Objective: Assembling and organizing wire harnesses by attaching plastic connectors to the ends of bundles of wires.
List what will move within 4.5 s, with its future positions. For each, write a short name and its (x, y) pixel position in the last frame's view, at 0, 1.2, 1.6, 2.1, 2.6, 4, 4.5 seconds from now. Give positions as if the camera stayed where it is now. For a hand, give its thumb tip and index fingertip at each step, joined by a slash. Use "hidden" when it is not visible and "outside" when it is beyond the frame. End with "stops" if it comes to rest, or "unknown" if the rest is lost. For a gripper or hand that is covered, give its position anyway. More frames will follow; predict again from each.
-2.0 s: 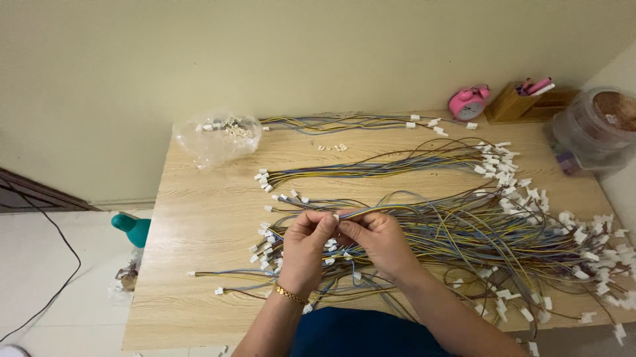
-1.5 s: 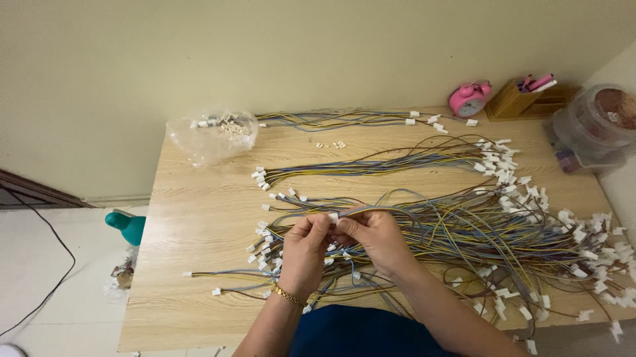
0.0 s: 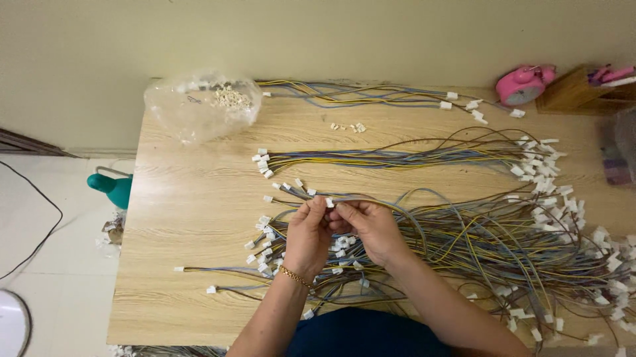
blue, yellow and brown wire harness: (415, 224) (421, 224) (418, 226) (412, 225) (400, 212) (460, 262) (461, 261)
small white plastic connector clip: hidden hidden hidden (349, 125) (357, 155) (356, 235) (357, 238)
left hand: (317, 197)/(326, 206) (320, 204)/(329, 210) (303, 210)/(307, 215) (297, 209)/(302, 207) (291, 191)/(296, 191) (316, 214)/(333, 207) (319, 213)/(334, 204)
right hand: (343, 206)/(336, 207) (343, 212)/(337, 211) (347, 186)/(349, 195) (343, 126)/(346, 125) (359, 148)/(358, 151) (356, 246)/(360, 232) (359, 245)/(361, 237)

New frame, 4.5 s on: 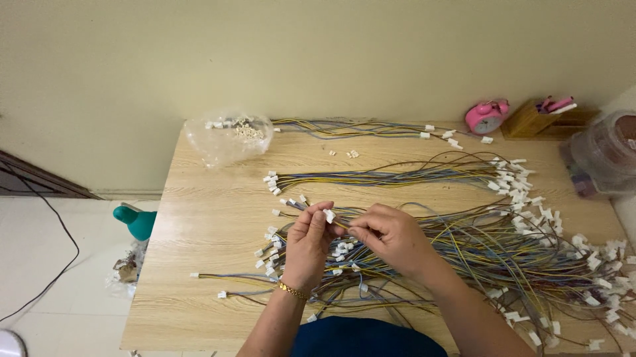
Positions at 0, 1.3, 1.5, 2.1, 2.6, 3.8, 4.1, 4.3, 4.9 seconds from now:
blue, yellow and brown wire harness: (437, 243) (445, 223) (445, 224) (445, 225) (449, 227) (444, 225) stops
small white plastic connector clip: (351, 228) (351, 223) (353, 221) (354, 225) (367, 217) (354, 226) (349, 227) stops
left hand: (319, 213)/(331, 206) (324, 218)/(327, 211) (330, 223)/(332, 215) (330, 224)/(332, 217) (340, 227)/(341, 221) (338, 228)/(337, 220) (340, 230)/(343, 224) stops
right hand: (352, 233)/(354, 228) (354, 229)/(350, 221) (355, 228)/(352, 219) (351, 232)/(355, 221) (367, 223)/(365, 214) (357, 230)/(352, 228) (356, 229)/(352, 223) (351, 230)/(347, 223) (352, 230)/(350, 230)

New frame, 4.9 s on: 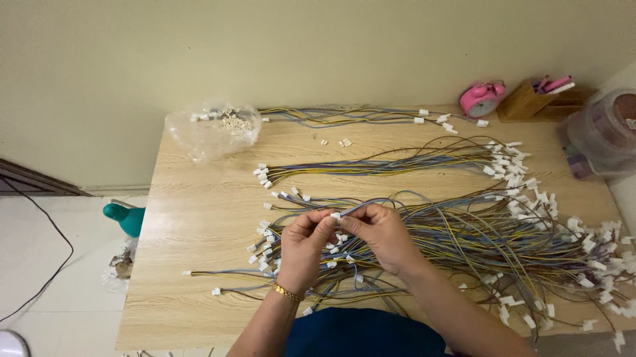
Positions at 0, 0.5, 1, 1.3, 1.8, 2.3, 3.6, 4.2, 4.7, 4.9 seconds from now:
blue, yellow and brown wire harness: (437, 210) (437, 214) (356, 185) (393, 181) (396, 168) (391, 163) hidden hidden hidden hidden
left hand: (331, 221)/(333, 216) (327, 217)/(330, 212) (184, 186)/(184, 183) (237, 176)/(239, 175) (234, 172)/(237, 172) (253, 177)/(255, 177) (280, 242)/(280, 232) (280, 252)/(280, 240) (263, 285)/(257, 270) (256, 292)/(251, 278)
right hand: (344, 221)/(342, 221) (353, 231)/(369, 199) (495, 181)/(494, 176) (517, 182)/(522, 183) unknown

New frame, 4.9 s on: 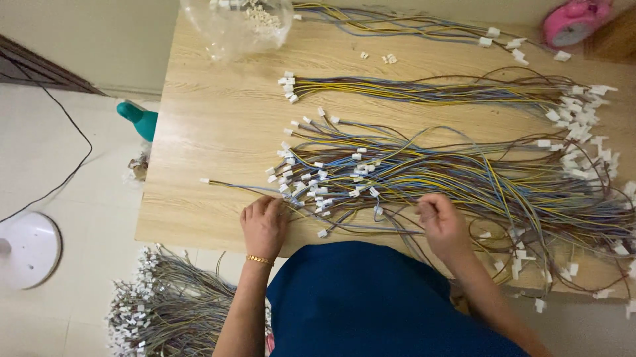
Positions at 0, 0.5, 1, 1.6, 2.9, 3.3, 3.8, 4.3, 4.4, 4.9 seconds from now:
blue, yellow and brown wire harness: (256, 189) (256, 189) (365, 198) (325, 198) (424, 166) (420, 143) (438, 141) (502, 172) (506, 174) (511, 178)
small white plastic connector clip: hidden hidden hidden hidden (363, 63) (362, 68) (407, 98) (408, 156) (405, 157) (395, 158)
left hand: (284, 214)/(279, 199) (272, 209)/(266, 192) (259, 175)/(257, 175) (228, 177)/(223, 175) (328, 165)/(331, 157) (331, 150)/(334, 141) (339, 135)/(345, 129) (354, 139)/(363, 147) (358, 142)/(365, 152) (369, 149)/(369, 152)
right hand: (418, 206)/(416, 206) (435, 206)/(436, 201) (424, 226)/(430, 210) (489, 229)/(483, 215) (371, 67)/(372, 62) (362, 69)/(369, 68) (410, 99)/(408, 99) (406, 163)/(407, 151) (402, 164)/(407, 150) (393, 167)/(395, 153)

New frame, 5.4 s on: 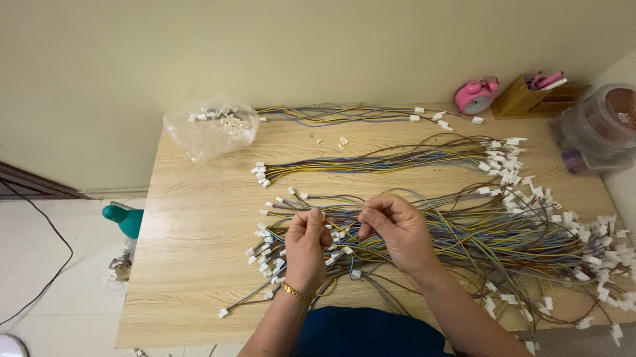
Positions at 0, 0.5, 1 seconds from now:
small white plastic connector clip: (362, 213) (344, 225) (341, 220)
left hand: (314, 210)/(321, 220) (326, 216)/(327, 219) (333, 219)/(335, 222)
right hand: (366, 216)/(363, 212) (350, 231)/(344, 225) (350, 224)/(345, 218)

